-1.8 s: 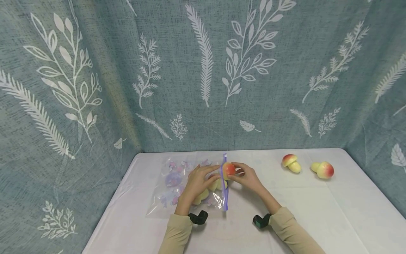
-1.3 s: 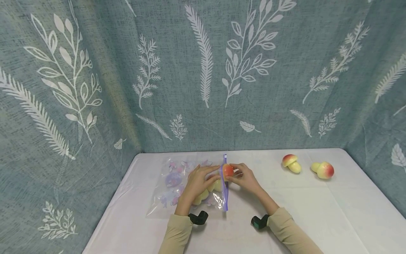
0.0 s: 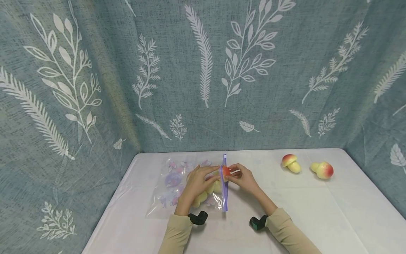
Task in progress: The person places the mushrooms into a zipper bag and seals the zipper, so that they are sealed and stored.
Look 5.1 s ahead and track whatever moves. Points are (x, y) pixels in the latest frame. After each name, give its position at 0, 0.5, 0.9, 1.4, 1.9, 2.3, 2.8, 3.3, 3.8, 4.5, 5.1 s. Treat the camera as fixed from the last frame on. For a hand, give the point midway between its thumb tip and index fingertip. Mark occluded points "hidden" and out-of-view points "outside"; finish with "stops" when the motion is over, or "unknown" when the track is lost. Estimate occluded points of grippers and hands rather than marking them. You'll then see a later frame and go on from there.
right hand: (219, 172) (218, 173) (218, 173) (218, 173) (217, 175) (217, 175) (221, 173) (224, 172) (228, 170) (234, 169) (238, 169)

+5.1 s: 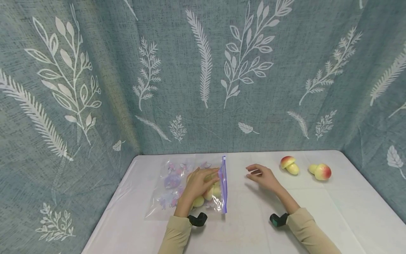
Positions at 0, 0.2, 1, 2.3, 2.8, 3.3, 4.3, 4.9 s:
right hand: (238, 171) (239, 170) (247, 170) (256, 168) (262, 169) (265, 169) (273, 170) (278, 169)

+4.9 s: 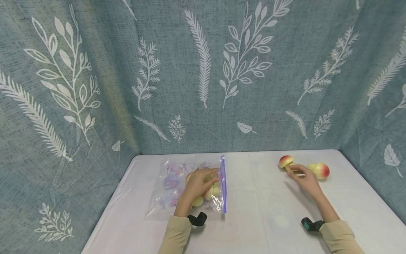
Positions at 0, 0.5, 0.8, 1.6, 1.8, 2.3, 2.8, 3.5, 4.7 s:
right hand: (277, 168) (283, 166) (287, 166) (295, 164) (297, 164) (305, 162) (309, 163) (314, 164) (312, 167)

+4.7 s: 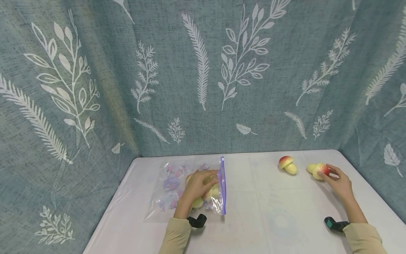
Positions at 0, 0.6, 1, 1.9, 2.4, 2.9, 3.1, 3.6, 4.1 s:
red-capped yellow toy mushroom: (318, 171) (320, 169) (319, 166) (314, 162) (309, 160) (304, 159) (302, 159) (296, 159) (289, 158)
right hand: (312, 168) (313, 166) (312, 163) (307, 159) (302, 158) (297, 157) (296, 157) (290, 157) (283, 157)

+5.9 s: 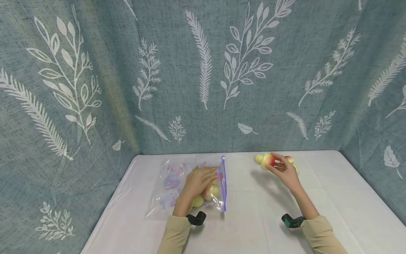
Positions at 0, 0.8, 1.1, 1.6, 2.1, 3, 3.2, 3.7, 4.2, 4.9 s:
red-capped yellow toy mushroom: (265, 161) (255, 166) (249, 168) (243, 172) (238, 176) (231, 178) (229, 178) (227, 179) (225, 180) (222, 182)
right hand: (259, 159) (249, 163) (244, 165) (238, 169) (233, 173) (226, 175) (225, 175) (223, 176) (221, 177) (219, 179)

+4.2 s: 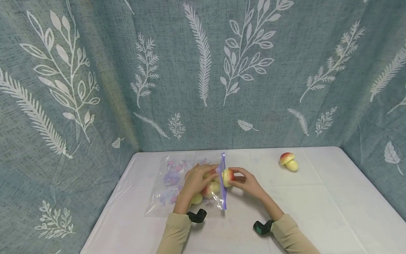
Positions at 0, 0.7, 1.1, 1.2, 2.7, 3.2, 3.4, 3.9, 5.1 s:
red-capped yellow toy mushroom: (225, 178) (222, 180) (221, 180) (221, 180) (216, 183) stops
right hand: (221, 174) (219, 176) (219, 177) (219, 177) (217, 179) (216, 179) (217, 179) (222, 176) (238, 171)

